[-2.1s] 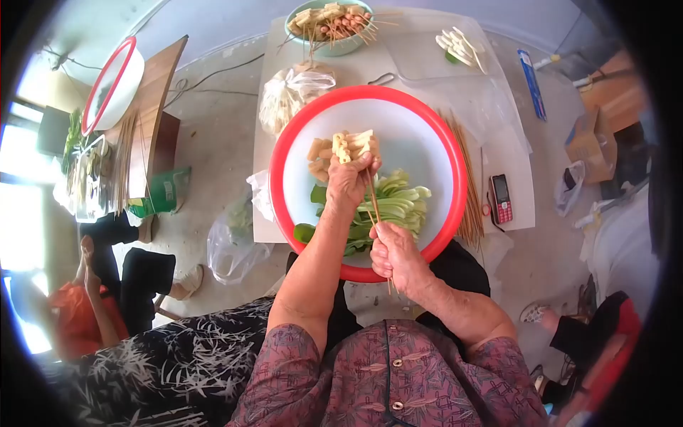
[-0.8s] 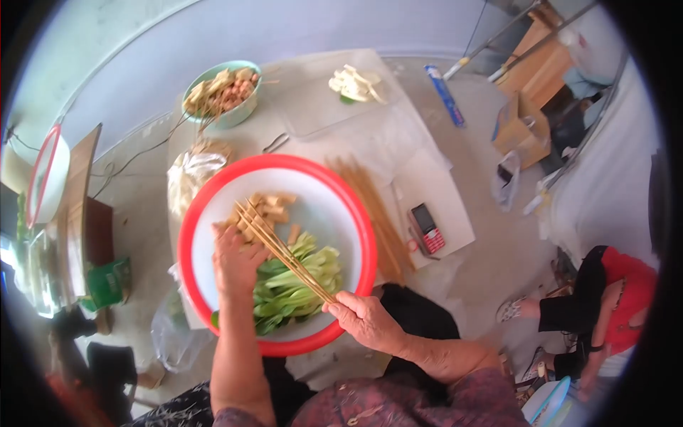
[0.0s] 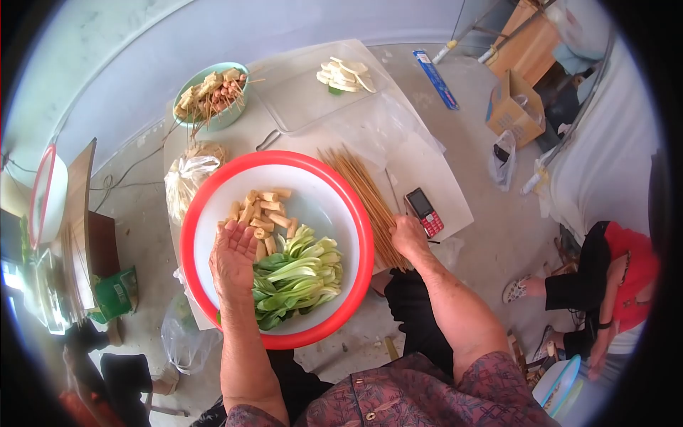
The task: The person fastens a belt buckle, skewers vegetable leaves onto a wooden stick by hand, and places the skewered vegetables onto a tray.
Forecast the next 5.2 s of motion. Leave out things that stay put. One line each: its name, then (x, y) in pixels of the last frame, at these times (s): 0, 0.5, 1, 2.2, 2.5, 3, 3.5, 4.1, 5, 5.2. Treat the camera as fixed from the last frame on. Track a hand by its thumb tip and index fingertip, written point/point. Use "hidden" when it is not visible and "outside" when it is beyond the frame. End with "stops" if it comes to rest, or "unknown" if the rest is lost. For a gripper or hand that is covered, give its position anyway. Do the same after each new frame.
bunch of bamboo skewers with tofu rolls: hidden hidden (208, 85) (208, 85) (213, 86) (206, 84) (215, 98) (220, 91) (229, 215) (232, 222)
left hand: (217, 226)/(234, 222) (211, 230)/(226, 225) (196, 231)/(210, 226) (190, 219)/(202, 214) (193, 216)/(205, 212) (194, 215)/(205, 212) (200, 220)/(209, 216) (197, 221)/(208, 216) (234, 221)/(245, 212) (226, 227)/(236, 220)
right hand: (390, 227)/(395, 225) (384, 208)/(385, 200) (292, 169)/(293, 161) (207, 113)/(214, 105) (224, 103)/(227, 91) (222, 104)/(225, 106) (237, 123)/(245, 128) (245, 114)/(256, 122) (285, 276)/(292, 280) (285, 286)/(291, 289)

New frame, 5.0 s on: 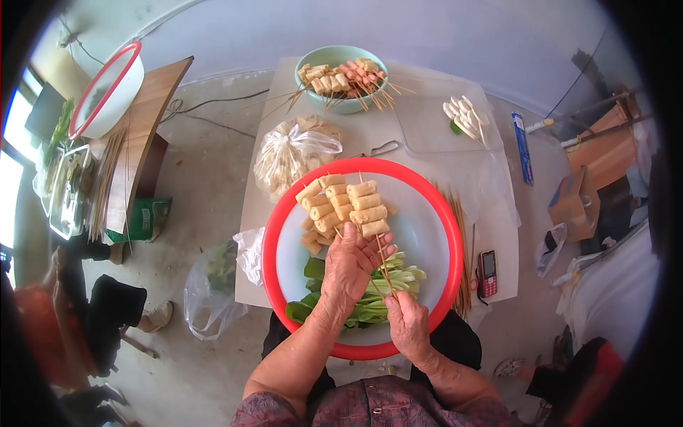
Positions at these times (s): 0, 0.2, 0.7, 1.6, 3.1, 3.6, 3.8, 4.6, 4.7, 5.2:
bunch of bamboo skewers with tofu rolls: (352, 216) (349, 222) (349, 227) (365, 239) stops
left hand: (360, 225)/(368, 218) (344, 225)/(352, 222) (345, 227)/(352, 223) (330, 272)/(327, 262) outside/(305, 423) outside/(323, 421) (333, 424)/(327, 418) (247, 324)/(241, 312) (246, 322)/(240, 311) (241, 319)/(236, 310)
right hand: (390, 298)/(391, 301) (382, 305)/(384, 308) (380, 301)/(373, 296) (427, 316)/(428, 299) outside/(378, 426) (396, 418)/(393, 412) (395, 420)/(390, 413) (399, 400)/(396, 395) (399, 400)/(396, 393) (395, 396)/(389, 390)

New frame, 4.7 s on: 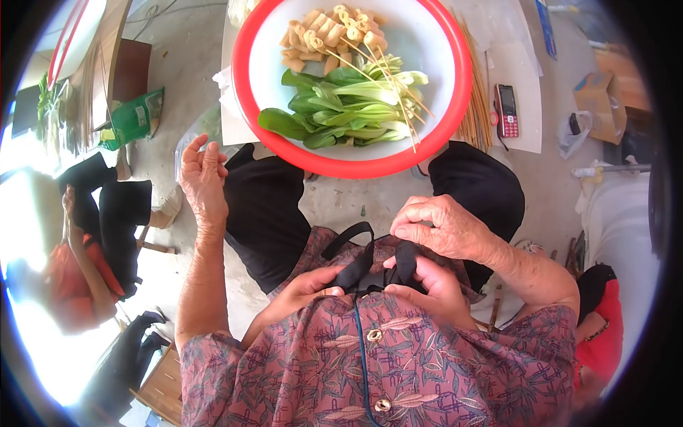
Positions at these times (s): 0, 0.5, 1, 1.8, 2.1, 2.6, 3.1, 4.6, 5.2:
bunch of bamboo skewers with tofu rolls: (357, 54) (357, 54) (357, 54) (357, 54) (356, 55) (342, 51) (333, 53) (390, 64) (379, 46)
right hand: (400, 234)/(397, 226) (394, 226)/(388, 220) (426, 196)/(422, 192) (372, 70)/(380, 67) (372, 76)/(383, 62) (367, 86)/(373, 80) (353, 88)/(361, 94) (406, 82)/(407, 78) (397, 81)/(401, 75)

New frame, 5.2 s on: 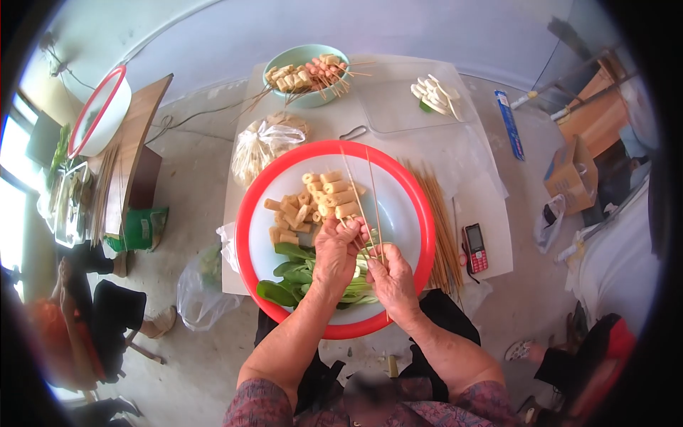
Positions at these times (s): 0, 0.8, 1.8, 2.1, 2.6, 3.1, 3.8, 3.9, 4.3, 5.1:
bunch of bamboo skewers with tofu rolls: (357, 216) (473, 180) hidden hidden hidden hidden hidden hidden hidden hidden
bunch of bamboo skewers with tofu rolls: (287, 81) (287, 81) (287, 81) (287, 81) (287, 81) (287, 81) (280, 84) (280, 83) (273, 69) (340, 244)
left hand: (353, 219)/(349, 212) (306, 207)/(302, 207) (253, 205)/(256, 202) (233, 205)/(236, 201) (229, 209)/(234, 205) (237, 197)/(243, 193) (247, 192)/(254, 188) (249, 192)/(255, 188) (247, 195)/(251, 190) (361, 251)/(310, 222)
right hand: (368, 262)/(372, 256) (470, 229)/(470, 224) (446, 218)/(449, 212) (430, 219)/(434, 209) (329, 201)/(326, 199) (259, 92)/(261, 103) (264, 86)/(262, 90) (266, 86)/(264, 90) (263, 84)/(263, 95) (347, 288)/(345, 295)

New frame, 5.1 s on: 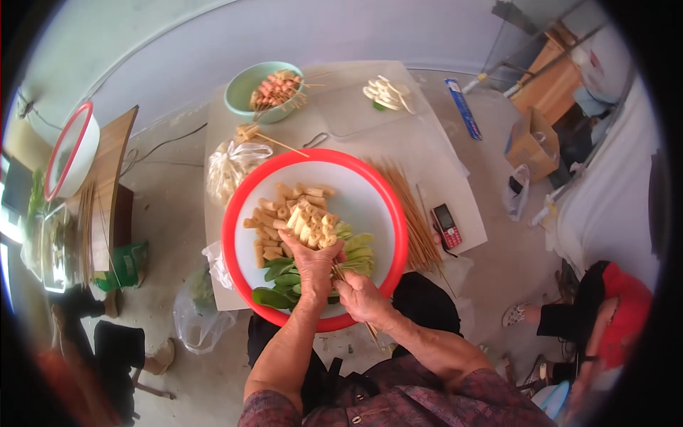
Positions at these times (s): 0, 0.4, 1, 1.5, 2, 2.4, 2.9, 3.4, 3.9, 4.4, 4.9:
bunch of bamboo skewers with tofu rolls: (320, 241) (440, 241) hidden hidden hidden hidden hidden hidden hidden hidden hidden
single tofu roll skewer: (265, 138) (265, 138) (265, 138) (231, 124) (276, 76) (246, 79) (239, 96) (243, 90) (258, 104) (258, 88) (257, 88)
bunch of bamboo skewers with tofu rolls: hidden hidden (258, 102) (258, 102) (258, 102) (258, 102) (254, 102) (255, 89) (257, 104) (251, 105) (241, 108)
left hand: (340, 243)/(290, 226) (326, 237)/(280, 215) (294, 221)/(286, 211) (288, 217)/(287, 210) (292, 218)/(292, 211) (295, 214)/(295, 208) unknown
right hand: (335, 279)/(334, 286) (443, 285)/(438, 293) (330, 157)/(332, 153) (271, 142)/(269, 143) (293, 83)/(295, 85) (258, 89)/(259, 85) (254, 104)/(255, 104) (269, 109)/(273, 112) (276, 112)/(284, 118) (281, 106)/(289, 113) (269, 111)/(269, 121)

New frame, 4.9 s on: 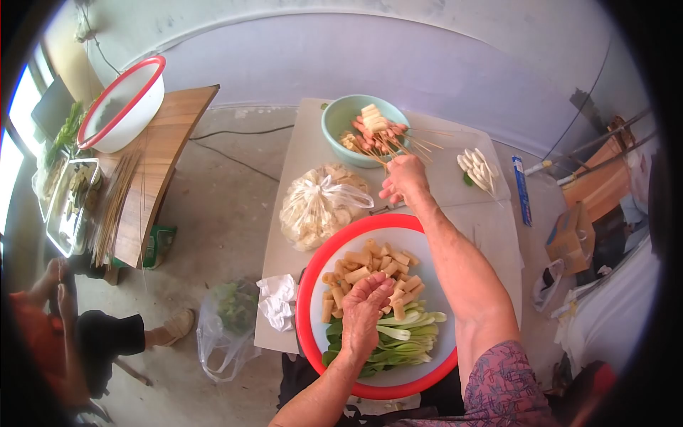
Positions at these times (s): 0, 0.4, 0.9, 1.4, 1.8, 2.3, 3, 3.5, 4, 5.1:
single tofu roll skewer: (379, 128) (369, 134) (381, 115) (372, 107) (355, 121) hidden hidden hidden hidden hidden
bunch of bamboo skewers with tofu rolls: (355, 144) (354, 142) (348, 136) (348, 136) (349, 137) (353, 140) (382, 294) (391, 318) (436, 362) hidden
left hand: (387, 284)/(386, 276) (380, 282)/(380, 273) (380, 282)/(380, 273) (384, 281)/(383, 273) (386, 275)/(386, 268) (381, 276)/(380, 267) (406, 296)/(372, 275) (408, 313)/(389, 297) (421, 296)/(383, 268) (315, 398)/(307, 385)
right hand: (390, 163)/(386, 173) (389, 159)/(390, 168) (382, 141)/(378, 147) (379, 125)/(368, 112) (381, 147)/(379, 137) (380, 155)/(381, 155) (410, 352)/(410, 350) (407, 370)/(394, 375) (462, 413)/(449, 420) (420, 389)/(415, 386)

